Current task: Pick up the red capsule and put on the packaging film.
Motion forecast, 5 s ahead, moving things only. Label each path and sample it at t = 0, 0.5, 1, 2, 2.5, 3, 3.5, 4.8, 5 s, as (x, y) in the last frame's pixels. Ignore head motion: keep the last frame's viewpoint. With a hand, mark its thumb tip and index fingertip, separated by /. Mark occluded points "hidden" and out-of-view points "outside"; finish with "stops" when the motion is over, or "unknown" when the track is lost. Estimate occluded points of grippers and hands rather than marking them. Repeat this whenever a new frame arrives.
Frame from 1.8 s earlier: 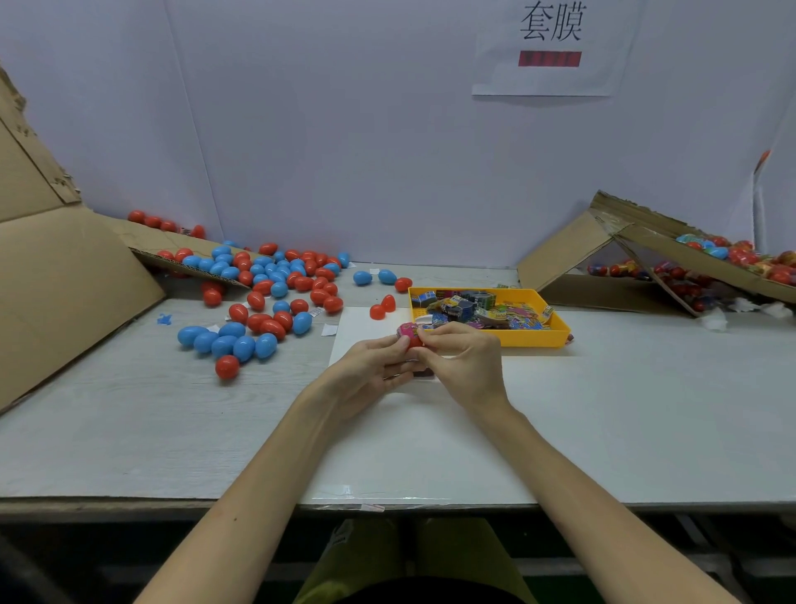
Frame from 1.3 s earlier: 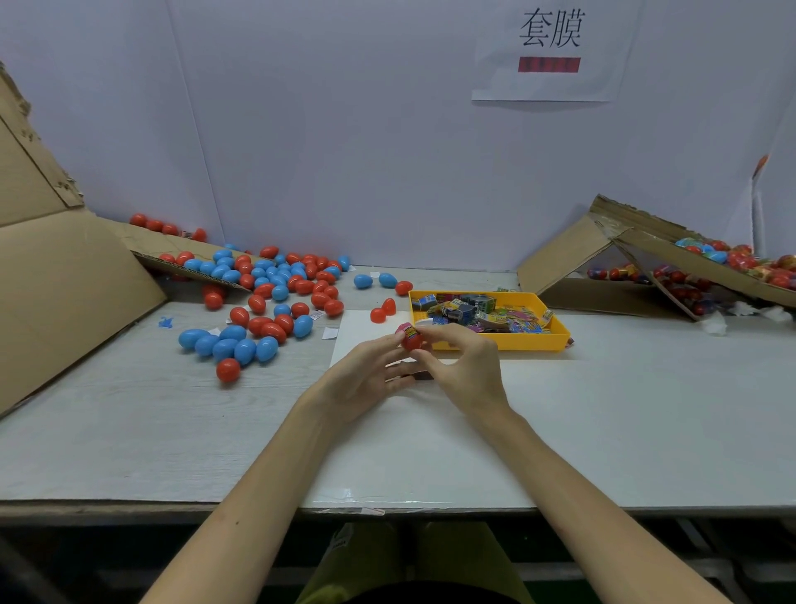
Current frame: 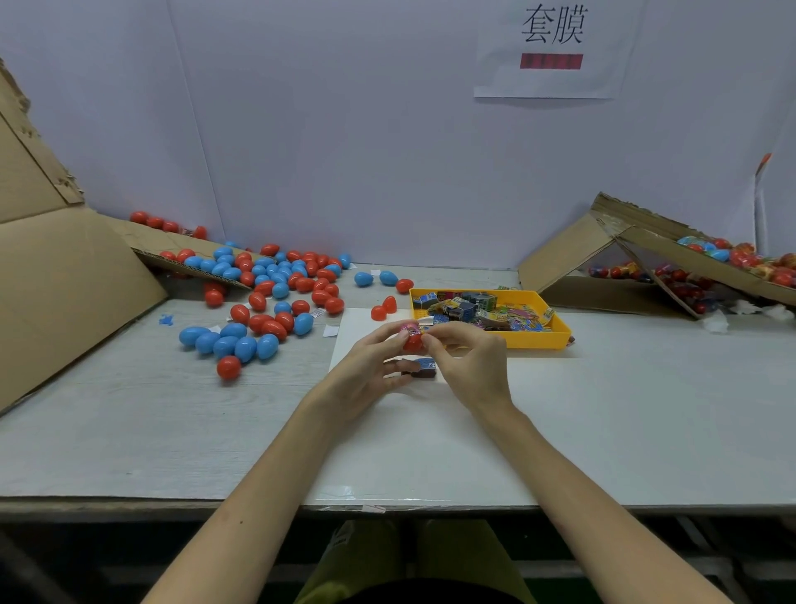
red capsule with pink film: (412, 335) (417, 343) (418, 343) (407, 333) (407, 335) (410, 332) (410, 332) (445, 316) (452, 313)
left hand: (414, 329)/(425, 326) (423, 342)/(427, 331) (424, 347)/(428, 336) (402, 325)/(410, 323) (399, 321)/(409, 323) (407, 326)/(416, 313) (408, 324)/(426, 322) (418, 338)/(414, 330) (419, 371)/(426, 355)
right hand: (425, 334)/(425, 327) (427, 339)/(428, 343) (427, 346)/(433, 351) (413, 348)/(417, 317) (413, 350)/(418, 322) (409, 348)/(418, 314) (420, 340)/(413, 316) (433, 326)/(447, 299) (441, 324)/(461, 303)

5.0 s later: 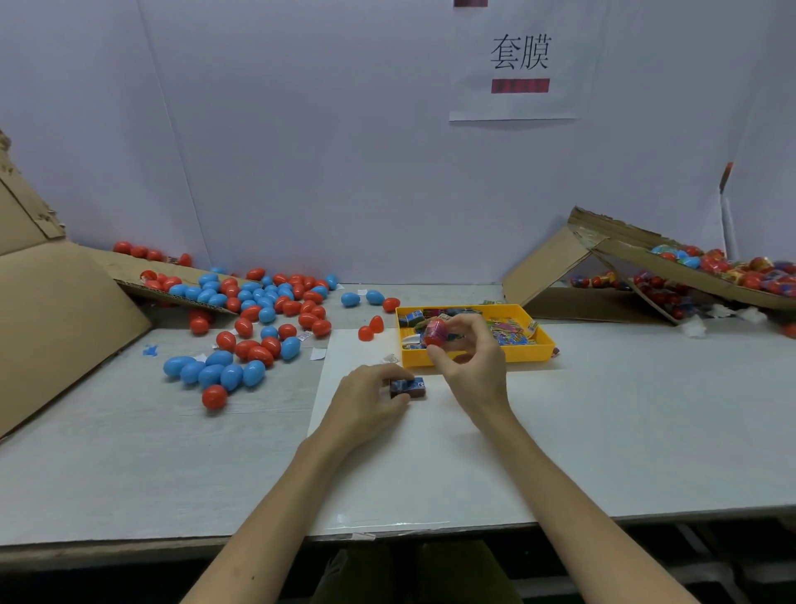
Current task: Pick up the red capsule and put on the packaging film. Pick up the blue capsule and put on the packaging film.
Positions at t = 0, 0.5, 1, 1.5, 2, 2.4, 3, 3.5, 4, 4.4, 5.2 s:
red capsule with pink film: (435, 333) (438, 319) (689, 308) hidden hidden hidden hidden hidden hidden hidden hidden
blue film sleeve: (408, 385) (407, 384) (408, 385) (410, 391) (416, 391) (433, 380) (417, 373) (411, 372) (409, 381) (408, 379) (410, 367)
left hand: (406, 391)/(413, 374) (401, 391)/(412, 377) (400, 393)/(410, 376) (408, 402)/(413, 369) (410, 404)/(414, 375) (408, 404)/(411, 373) (411, 373)/(415, 372) (409, 364)/(410, 372) (408, 364)/(410, 377) (410, 364)/(408, 382) (401, 368)/(401, 376)
right hand: (426, 343)/(444, 321) (440, 318)/(426, 322) (452, 306)/(444, 311) (408, 377)/(413, 369) (417, 380)/(416, 366) (441, 368)/(432, 362) (422, 363)/(421, 353) (413, 365)/(414, 363) (409, 372)/(410, 370) (404, 376)/(407, 380) (417, 365)/(417, 366)

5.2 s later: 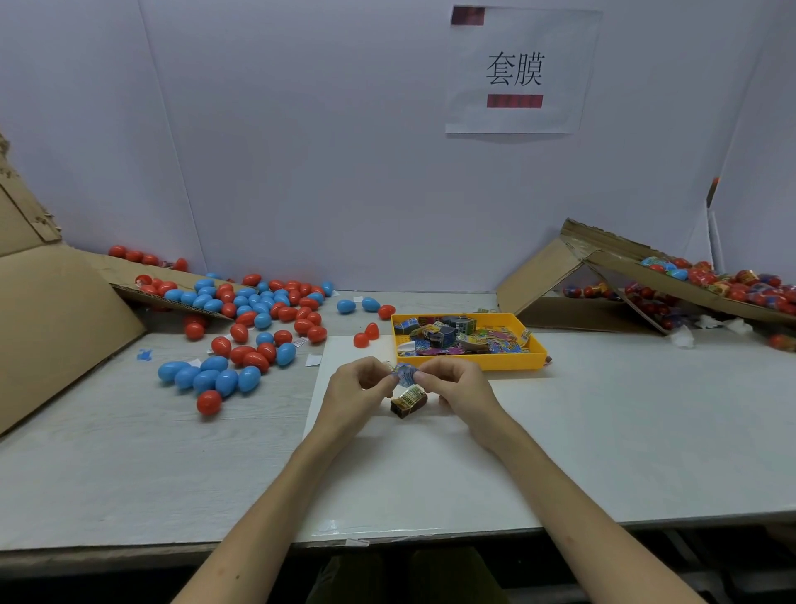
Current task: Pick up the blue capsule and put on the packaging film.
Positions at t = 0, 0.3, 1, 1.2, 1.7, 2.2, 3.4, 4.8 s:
blue capsule: (249, 379) (249, 379) (249, 379) (249, 379) (270, 376) (365, 357) (386, 371) (396, 383)
left hand: (396, 374)/(396, 382) (397, 379)/(391, 390) (393, 380)/(390, 382) (351, 358)/(341, 343) (281, 381)/(276, 357) (368, 352)/(367, 335) (382, 363)/(382, 364) (394, 388)/(397, 366)
right hand: (412, 372)/(412, 373) (407, 379)/(406, 377) (409, 379)/(404, 378) (411, 375)/(407, 374) (410, 376)/(408, 376) (418, 366)/(410, 353) (418, 366)/(405, 359) (411, 366)/(409, 373)

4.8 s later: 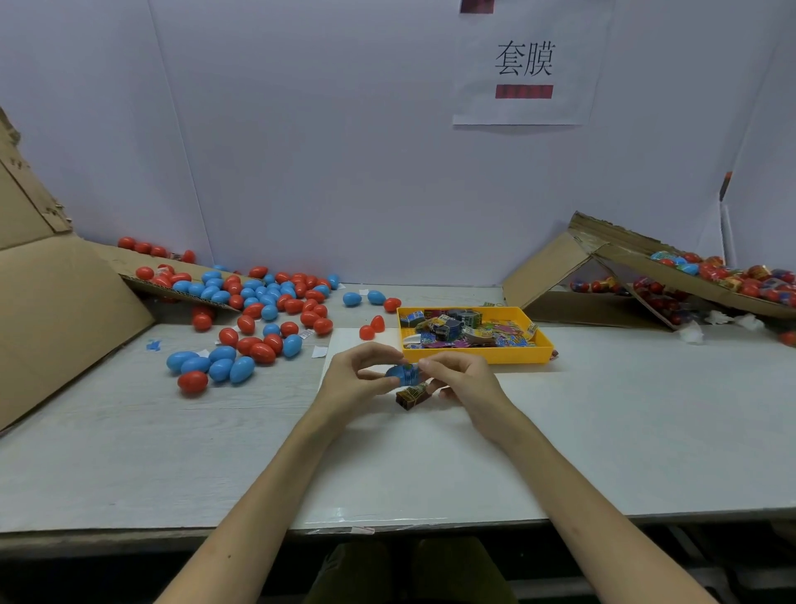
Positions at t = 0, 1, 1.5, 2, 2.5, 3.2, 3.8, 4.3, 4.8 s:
blue capsule: (402, 375) (405, 385) (405, 384) (403, 363) (393, 354) (402, 356) (399, 357) (402, 353) (398, 360)
blue film sleeve: (412, 374) (413, 381) (413, 381) (410, 358) (395, 341) (402, 349) (397, 348) (399, 348) (395, 354)
left hand: (399, 380)/(402, 358) (405, 396)/(410, 369) (406, 390)/(410, 372) (404, 368)/(398, 356) (389, 351)/(392, 346) (397, 358)/(404, 359) (396, 351)/(410, 351) (398, 354)/(409, 347) (397, 351)/(408, 343)
right hand: (417, 359)/(414, 365) (416, 368)/(415, 371) (415, 371)/(413, 371) (415, 360)/(423, 348) (397, 376)/(405, 338) (404, 372)/(408, 350) stops

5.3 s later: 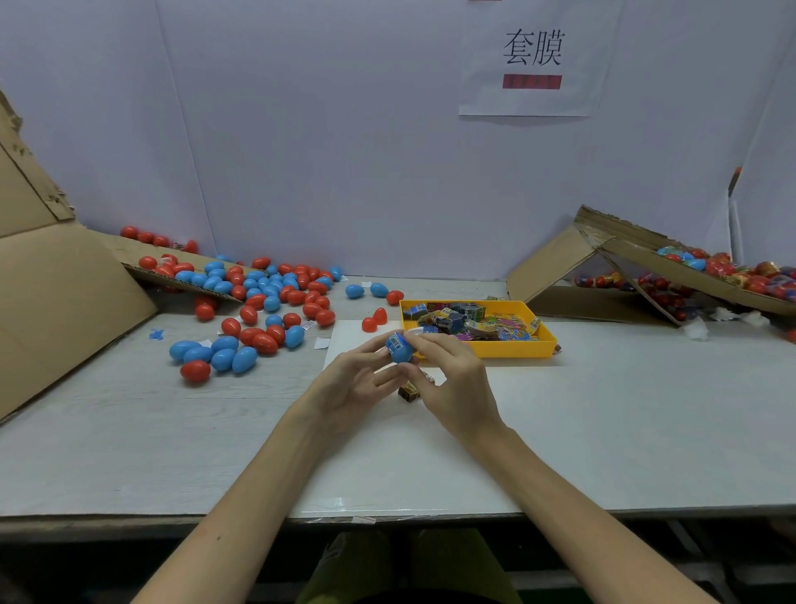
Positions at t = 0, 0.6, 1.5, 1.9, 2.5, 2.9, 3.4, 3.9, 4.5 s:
blue capsule: (400, 349) (400, 349) (399, 359) (405, 356) (405, 355) (398, 357) (425, 337) (356, 272) (356, 272)
blue film sleeve: (398, 342) (397, 345) (401, 350) (405, 352) (405, 353) (398, 353) (430, 337) (356, 272) (356, 272)
left hand: (397, 351)/(410, 332) (402, 348)/(407, 333) (400, 344)/(408, 335) (415, 364)/(419, 341) (416, 360)/(414, 341) (411, 358)/(399, 349) (426, 390)/(422, 372) (409, 390)/(420, 370) (409, 392)/(414, 366)
right hand: (405, 366)/(409, 334) (406, 366)/(405, 335) (413, 359)/(411, 354) (424, 358)/(423, 359) (421, 363)/(422, 362) (403, 377)/(408, 341) (431, 336)/(434, 322) (502, 301)/(494, 294) (417, 389)/(413, 380)

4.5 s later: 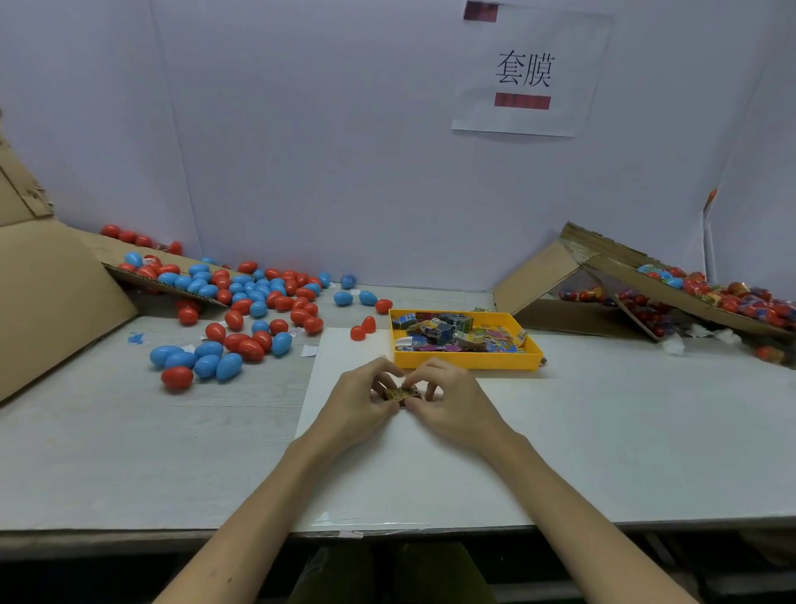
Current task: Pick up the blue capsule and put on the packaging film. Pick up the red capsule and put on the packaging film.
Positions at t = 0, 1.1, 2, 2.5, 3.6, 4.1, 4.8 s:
blue capsule: (347, 281) (347, 281) (350, 270) (515, 207) hidden hidden hidden
blue film sleeve: (347, 281) (347, 281) (350, 270) (516, 208) hidden hidden hidden
stack of film sleeves: (402, 395) (368, 359) (370, 358) (375, 360) (376, 390) stops
yellow film sleeve: hidden hidden hidden hidden (376, 386) (373, 387) (426, 368)
left hand: (398, 403)/(403, 376) (372, 377)/(383, 355) (374, 370)/(386, 350) (379, 379)/(389, 358) (369, 399)/(374, 367) (370, 399)/(373, 368) (361, 371)/(357, 349)
right hand: (406, 399)/(403, 390) (356, 286)/(357, 264) (343, 266)/(348, 262) (514, 214)/(503, 219) (382, 395)/(368, 381) (381, 390)/(374, 380) (429, 362)/(425, 366)

